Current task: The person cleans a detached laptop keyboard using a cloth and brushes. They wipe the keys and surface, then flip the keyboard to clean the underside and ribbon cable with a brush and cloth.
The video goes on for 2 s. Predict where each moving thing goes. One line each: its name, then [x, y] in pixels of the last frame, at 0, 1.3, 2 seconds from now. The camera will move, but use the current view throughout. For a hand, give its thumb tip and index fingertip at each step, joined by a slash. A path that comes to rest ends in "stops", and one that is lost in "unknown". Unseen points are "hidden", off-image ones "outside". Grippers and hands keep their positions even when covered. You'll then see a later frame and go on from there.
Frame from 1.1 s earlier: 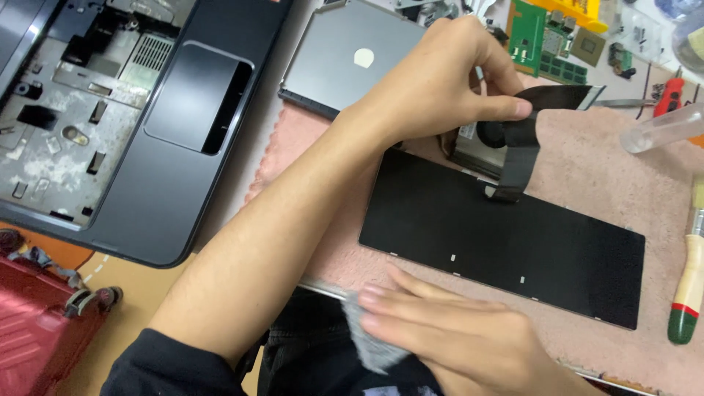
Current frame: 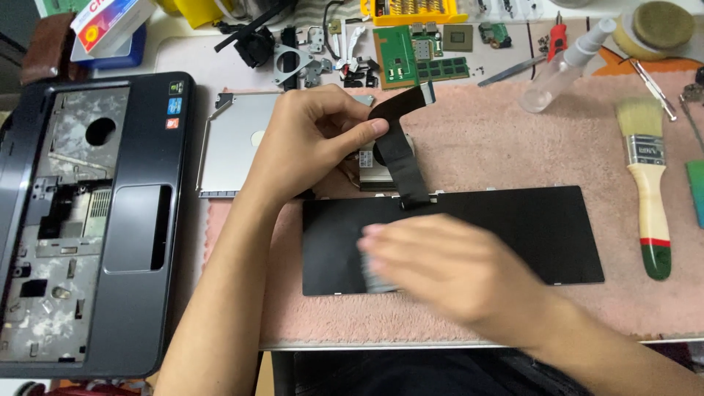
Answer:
grey cleaning cloth: [374, 270] hidden [521, 252]
black keyboard ribbon cable: [393, 137] [380, 145] [370, 151]
left hand: [384, 124]/[376, 129] [370, 133]/[364, 134] [358, 136]/[349, 139]
right hand: [391, 283]/[372, 265] [348, 272]/[337, 263] [558, 274]/[513, 261]

